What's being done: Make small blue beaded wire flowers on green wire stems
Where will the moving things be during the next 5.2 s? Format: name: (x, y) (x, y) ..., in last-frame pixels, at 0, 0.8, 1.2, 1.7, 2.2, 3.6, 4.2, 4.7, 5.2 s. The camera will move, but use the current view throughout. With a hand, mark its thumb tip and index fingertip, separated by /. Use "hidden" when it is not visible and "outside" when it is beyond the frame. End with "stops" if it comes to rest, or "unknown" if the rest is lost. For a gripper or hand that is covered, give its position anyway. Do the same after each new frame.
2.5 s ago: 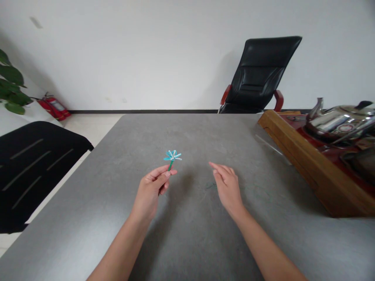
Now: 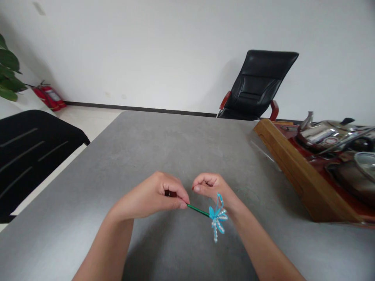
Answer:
blue beaded flower with green stem: (211, 216) (202, 202) (197, 170) (197, 165) (205, 175) (197, 174) (197, 164) (210, 201) (196, 210)
thin green thread: hidden hidden (253, 201) (246, 201) hidden hidden hidden hidden (207, 199)
left hand: (187, 204)/(190, 210) (182, 196)/(189, 204) (181, 174)/(183, 177) (180, 171)/(181, 174) (185, 178)/(186, 183) (179, 177)/(181, 182) (179, 171)/(180, 176) (187, 194)/(188, 201) (178, 202)/(180, 212)
right hand: (193, 188)/(194, 190) (198, 186)/(197, 192) (196, 191)/(193, 195) (193, 188)/(190, 193) (192, 183)/(194, 186) (196, 193)/(195, 199) (190, 185)/(192, 190) (194, 183)/(196, 186) (196, 183)/(197, 186)

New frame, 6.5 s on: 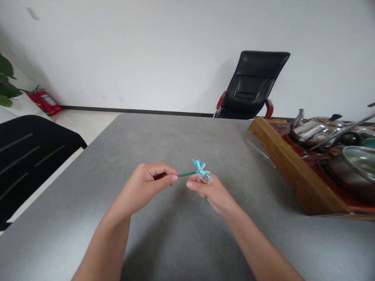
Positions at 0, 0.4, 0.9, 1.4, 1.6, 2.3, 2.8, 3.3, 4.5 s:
blue beaded flower with green stem: (196, 172) (202, 207) (194, 208) (191, 178) (190, 166) (201, 184) (199, 213) (190, 191) (205, 204)
left hand: (177, 177)/(178, 183) (181, 200)/(181, 207) (175, 200)/(178, 210) (173, 179)/(176, 186) (172, 173)/(174, 176) (180, 185)/(181, 191) (179, 204)/(181, 214) (174, 188)/(175, 197) (184, 199)/(182, 207)
right hand: (186, 184)/(190, 187) (190, 186)/(191, 188) (193, 183)/(194, 187) (192, 191)/(191, 196) (191, 190)/(189, 196) (190, 182)/(192, 187) (193, 181)/(194, 184) (195, 187)/(194, 193) (194, 179)/(195, 182)

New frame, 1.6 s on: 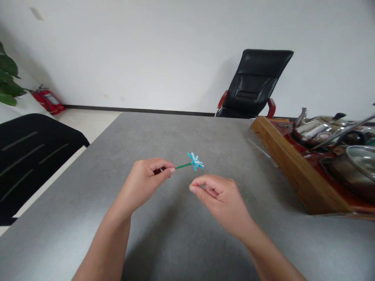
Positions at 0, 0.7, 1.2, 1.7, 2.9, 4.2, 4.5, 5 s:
blue beaded flower with green stem: (192, 164) (203, 181) (200, 209) (192, 188) (206, 201) (191, 162) (190, 159) (202, 179)
thin green thread: hidden (207, 197) (210, 194) hidden hidden (247, 197) (242, 198) (207, 199)
left hand: (174, 170)/(176, 173) (181, 181)/(182, 188) (181, 200)/(182, 211) (175, 185)/(176, 194) (185, 195)/(183, 203) (174, 168)/(176, 172) (174, 167)/(175, 171) (181, 180)/(181, 186)
right hand: (192, 187)/(191, 193) (191, 180)/(193, 184) (194, 179)/(195, 181) (196, 184)/(195, 190) (195, 176)/(196, 179) (193, 187)/(194, 194) (190, 182)/(192, 189) (191, 181)/(194, 184)

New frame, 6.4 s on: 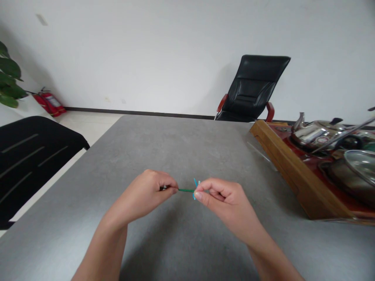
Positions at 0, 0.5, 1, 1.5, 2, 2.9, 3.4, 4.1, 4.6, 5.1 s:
blue beaded flower with green stem: (192, 191) (190, 170) (191, 167) (199, 178) (203, 203) (195, 203) (189, 166) (201, 186) (199, 219) (192, 183)
thin green thread: hidden hidden hidden hidden hidden hidden hidden (204, 205) (192, 194) hidden
left hand: (175, 188)/(176, 198) (172, 174)/(175, 178) (173, 173)/(175, 177) (177, 181)/(178, 188) (181, 196)/(181, 205) (175, 196)/(177, 205) (171, 173)/(173, 177) (179, 187)/(179, 193) (178, 209)/(179, 218) (175, 183)/(176, 191)
right hand: (196, 194)/(196, 201) (191, 193)/(193, 201) (188, 187)/(190, 191) (188, 187)/(191, 189) (190, 186)/(192, 188) (195, 189)/(196, 195) (193, 190)/(193, 198) (189, 185)/(192, 190) (195, 182)/(196, 186) (195, 193)/(196, 200)

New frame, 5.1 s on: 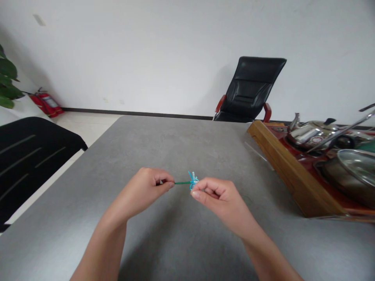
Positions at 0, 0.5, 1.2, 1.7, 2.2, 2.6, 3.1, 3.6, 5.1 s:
blue beaded flower with green stem: (190, 183) (188, 167) (197, 191) (195, 217) (189, 187) (185, 167) (191, 172) (196, 211) (188, 171)
thin green thread: hidden hidden hidden (190, 195) (188, 189) (186, 185) (207, 209) (189, 196) hidden
left hand: (173, 183)/(174, 191) (170, 174)/(171, 179) (175, 190)/(174, 197) (173, 207)/(174, 218) (171, 186)/(171, 195) (168, 173)/(169, 178) (171, 178)/(171, 184) (175, 203)/(174, 212) (179, 176)/(182, 182)
right hand: (193, 193)/(193, 199) (187, 195)/(187, 202) (188, 186)/(193, 191) (193, 182)/(195, 187) (195, 190)/(194, 197) (189, 193)/(189, 201) (186, 188)/(189, 192) (192, 184)/(193, 188) (185, 195)/(188, 202)

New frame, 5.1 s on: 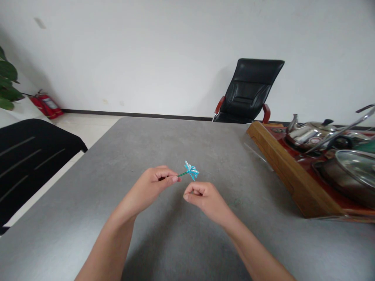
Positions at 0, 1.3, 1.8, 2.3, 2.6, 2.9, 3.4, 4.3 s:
blue beaded flower with green stem: (187, 173) (190, 178) (192, 178) (190, 178) (191, 175) (191, 176) (197, 189) (187, 181)
thin green thread: hidden (186, 206) (187, 206) (185, 208) (184, 197) (188, 217) (195, 216) (185, 190)
left hand: (178, 178)/(182, 184) (181, 179)/(183, 185) (182, 180)/(185, 186) (181, 180)/(185, 186) (182, 178)/(187, 180) (182, 179)/(185, 187) (183, 188)/(178, 198) (175, 181)/(176, 190)

